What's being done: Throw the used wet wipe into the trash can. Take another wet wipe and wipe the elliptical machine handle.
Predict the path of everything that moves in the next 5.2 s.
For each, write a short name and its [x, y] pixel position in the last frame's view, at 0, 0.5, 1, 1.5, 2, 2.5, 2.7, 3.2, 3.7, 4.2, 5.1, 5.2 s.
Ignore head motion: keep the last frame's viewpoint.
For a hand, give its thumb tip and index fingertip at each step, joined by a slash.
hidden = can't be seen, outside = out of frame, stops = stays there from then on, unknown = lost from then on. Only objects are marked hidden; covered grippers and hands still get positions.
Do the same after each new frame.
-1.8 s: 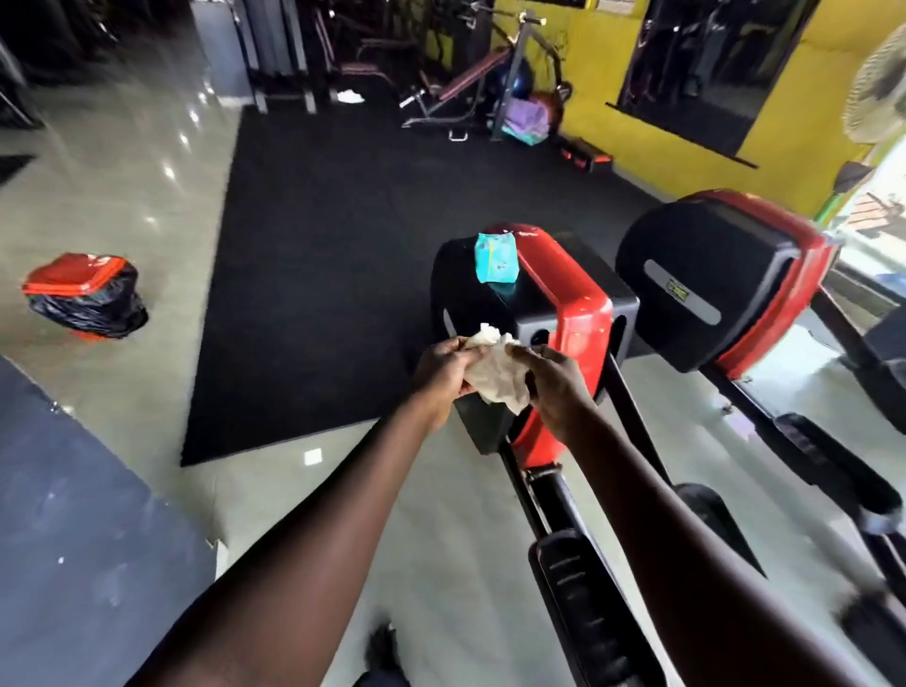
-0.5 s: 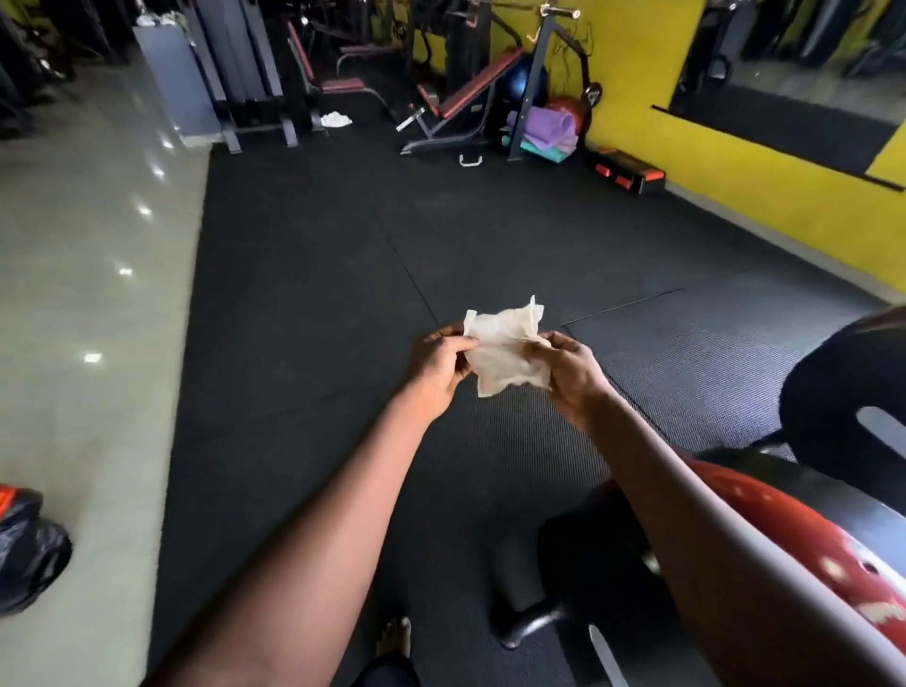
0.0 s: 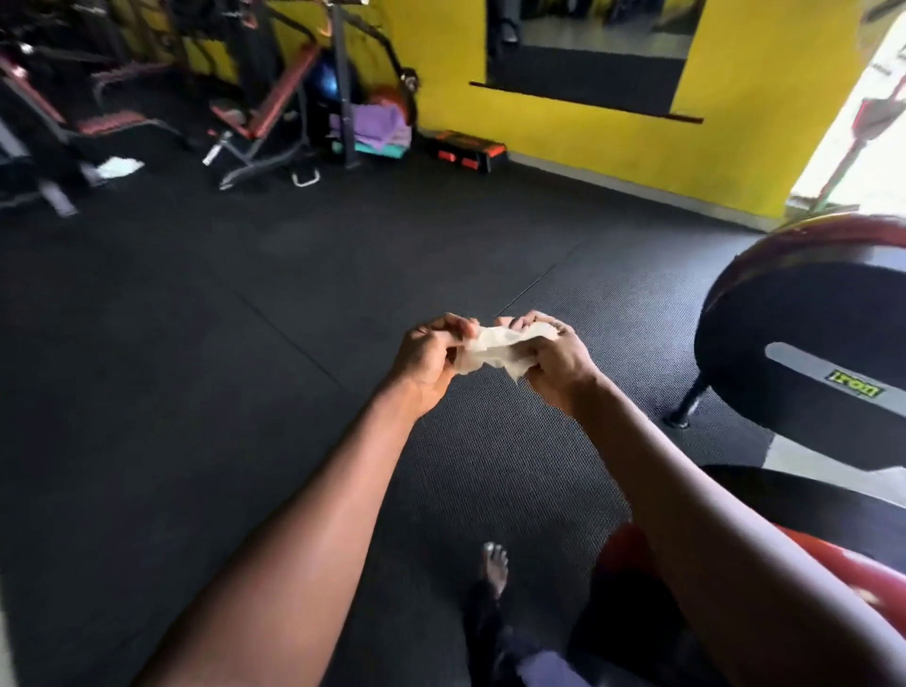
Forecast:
white wet wipe: [500, 348] [642, 208] [859, 165] outside outside hidden hidden hidden hidden hidden hidden hidden
left hand: [467, 343]/[477, 328] [641, 192]/[643, 175] [857, 156]/[868, 143] outside outside unknown
right hand: [508, 355]/[512, 340] [670, 184]/[651, 191] [869, 159]/[883, 154] outside outside unknown

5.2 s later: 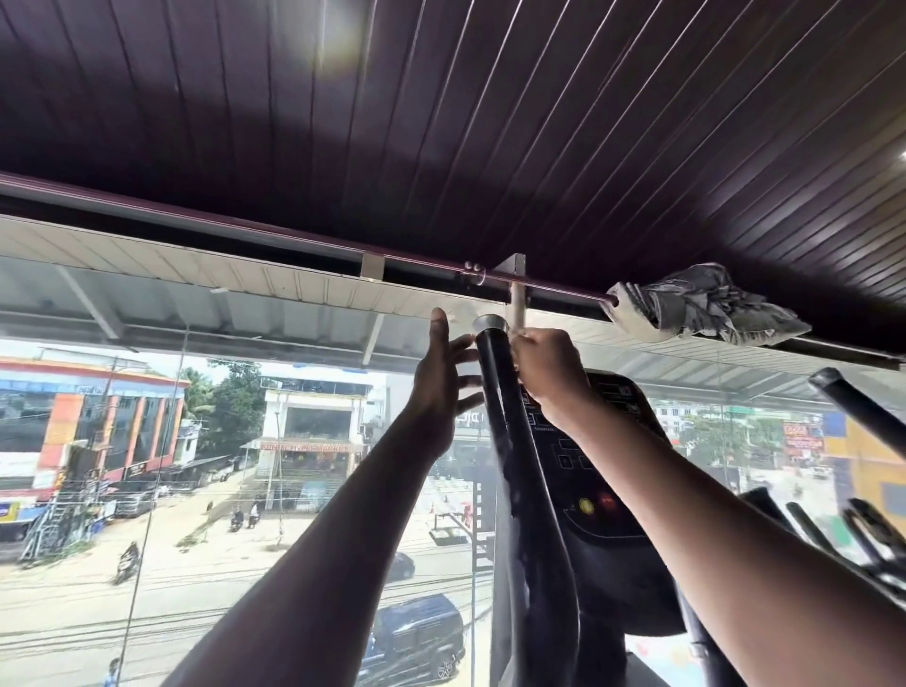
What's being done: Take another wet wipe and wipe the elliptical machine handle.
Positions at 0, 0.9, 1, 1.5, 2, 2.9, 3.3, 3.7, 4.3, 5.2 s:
white wet wipe: [514, 337] [470, 352] [473, 391] [477, 434] [482, 467] [497, 494] [509, 542] [525, 570] [537, 473] [489, 394]
left hand: [437, 313]/[479, 338] [425, 327]/[476, 350] [419, 333]/[467, 354] [411, 346]/[462, 366] [421, 356]/[475, 378] [441, 382]/[495, 405] [452, 392]/[505, 417] [499, 404]/[526, 428] [499, 409]/[534, 430] [438, 347]/[482, 379]
right hand: [516, 337]/[509, 344] [506, 355]/[465, 358] [526, 376]/[471, 382] [524, 414]/[478, 426] [530, 432]/[485, 460] [508, 510]/[492, 502] [522, 536]/[498, 529] [551, 560]/[518, 541] [540, 473]/[528, 427] [503, 404]/[477, 409]

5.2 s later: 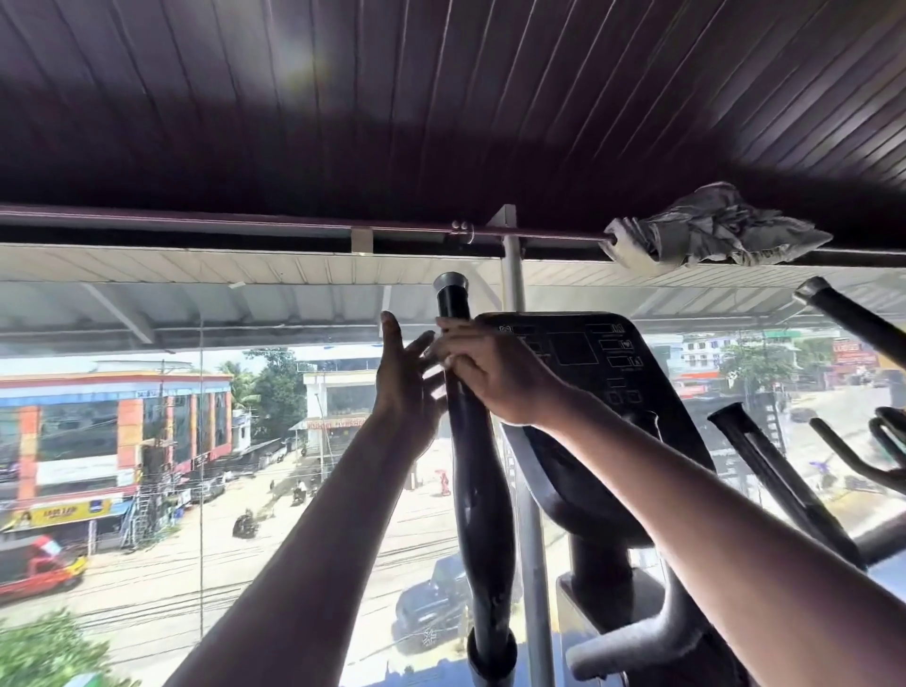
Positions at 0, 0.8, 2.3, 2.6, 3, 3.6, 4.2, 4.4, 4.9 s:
white wet wipe: [442, 347] [470, 416] [465, 517] [449, 426] [450, 508] [457, 566] [473, 558] [473, 593] [476, 623]
left hand: [389, 310]/[443, 334] [451, 385]/[462, 366] [431, 541]/[449, 527] [448, 515]/[466, 498] [435, 503]/[450, 479] [436, 578]/[444, 567] [455, 571]/[456, 546] [453, 595]/[462, 586] [460, 632]/[474, 638]
right hand: [454, 354]/[433, 361] [482, 431]/[456, 419] [473, 563]/[460, 541] [459, 438]/[447, 429] [465, 525]/[447, 517] [479, 594]/[451, 565] [489, 558]/[474, 538] [501, 563]/[494, 581] [516, 569]/[479, 568]

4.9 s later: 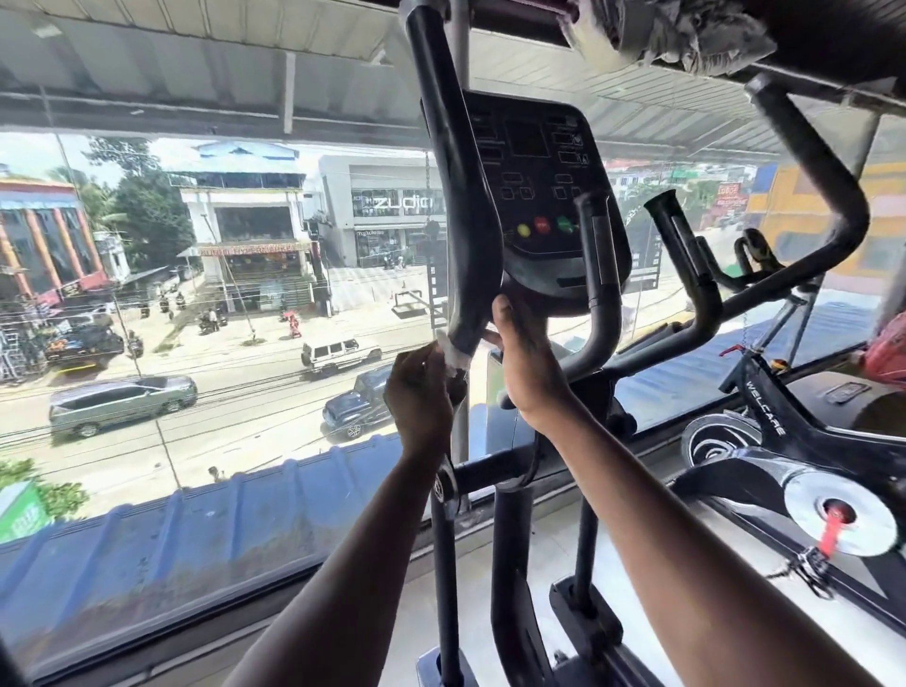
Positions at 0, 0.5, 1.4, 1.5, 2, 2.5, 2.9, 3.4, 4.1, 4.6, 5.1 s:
white wet wipe: [452, 353] [448, 372] [452, 389] [452, 394] [456, 392] [453, 356] [459, 340] [468, 321] [495, 301] [491, 308] [486, 316]
left hand: [438, 360]/[451, 362] [433, 380]/[445, 364] [448, 400]/[441, 395] [442, 400]/[440, 395] [431, 373]/[436, 360] [430, 360]/[446, 354] [431, 331]/[453, 327] [434, 299]/[461, 300] [463, 301]/[471, 305] [475, 313]/[489, 318] [477, 318]/[483, 317]
right hand: [497, 301]/[470, 296] [495, 304]/[479, 288] [459, 382]/[465, 386] [434, 399]/[448, 402] [456, 381]/[465, 382] [448, 361]/[471, 370] [458, 342]/[483, 351] [462, 316]/[493, 332] [494, 304]/[499, 276] [495, 331]/[484, 307] [489, 349]/[479, 323]

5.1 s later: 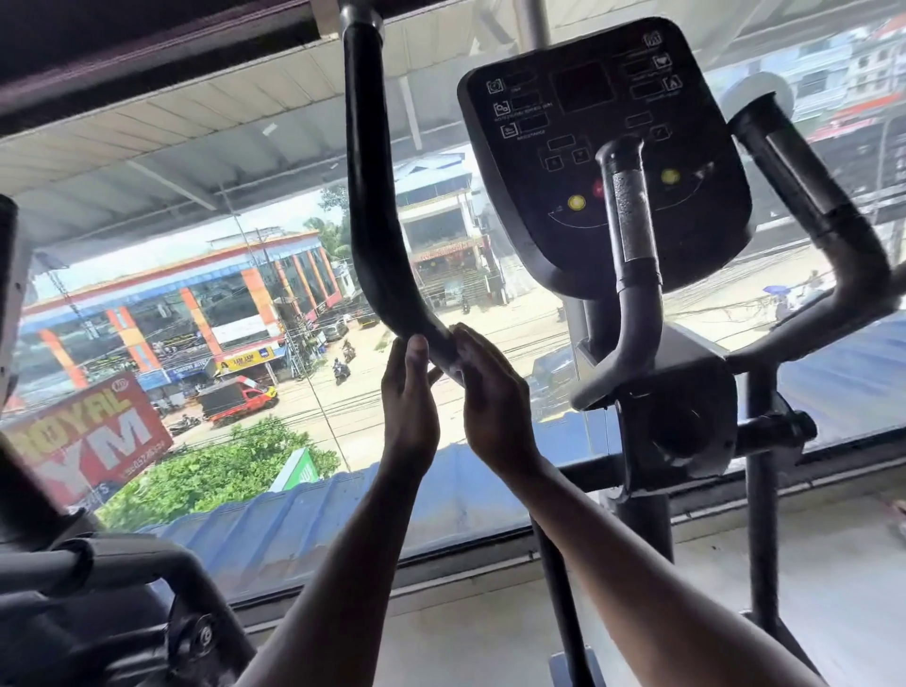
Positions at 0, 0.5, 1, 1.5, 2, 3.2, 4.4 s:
white wet wipe: [428, 332] [431, 337] [404, 298] [394, 230] [390, 211] [372, 82] [374, 68]
left hand: [420, 334]/[447, 328] [408, 319]/[425, 318] [363, 255]/[360, 228] [362, 225]/[353, 193] [357, 180]/[352, 149] [350, 116]/[351, 84] [350, 90]/[346, 54]
right hand: [473, 359]/[465, 331] [446, 335]/[435, 303] [417, 294]/[417, 288] [392, 230]/[393, 222] [380, 205]/[381, 214] [389, 86]/[380, 70] [392, 75]/[380, 65]

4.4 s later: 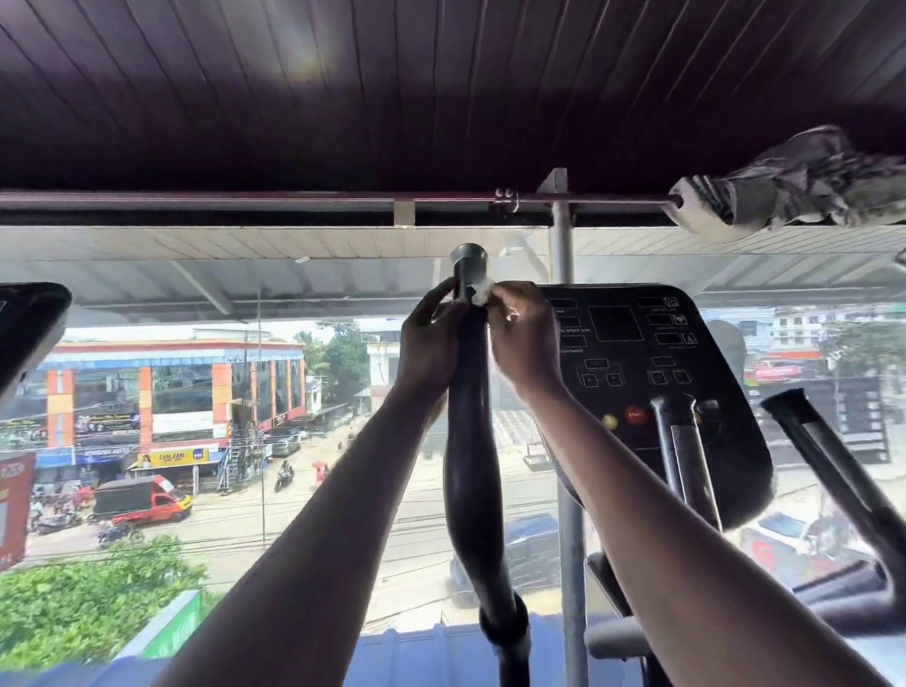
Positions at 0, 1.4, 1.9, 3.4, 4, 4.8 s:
white wet wipe: [481, 293] [396, 529] [422, 501] [496, 536] [490, 570] [493, 579]
left hand: [462, 308]/[465, 281] [387, 537]/[390, 527] [425, 506]/[431, 504] [511, 548]/[495, 539] [525, 560]/[528, 580] [510, 488]/[488, 530]
right hand: [496, 303]/[486, 291] [396, 532]/[390, 520] [429, 506]/[423, 498] [488, 542]/[504, 520] [474, 568]/[503, 569] [475, 575]/[509, 575]

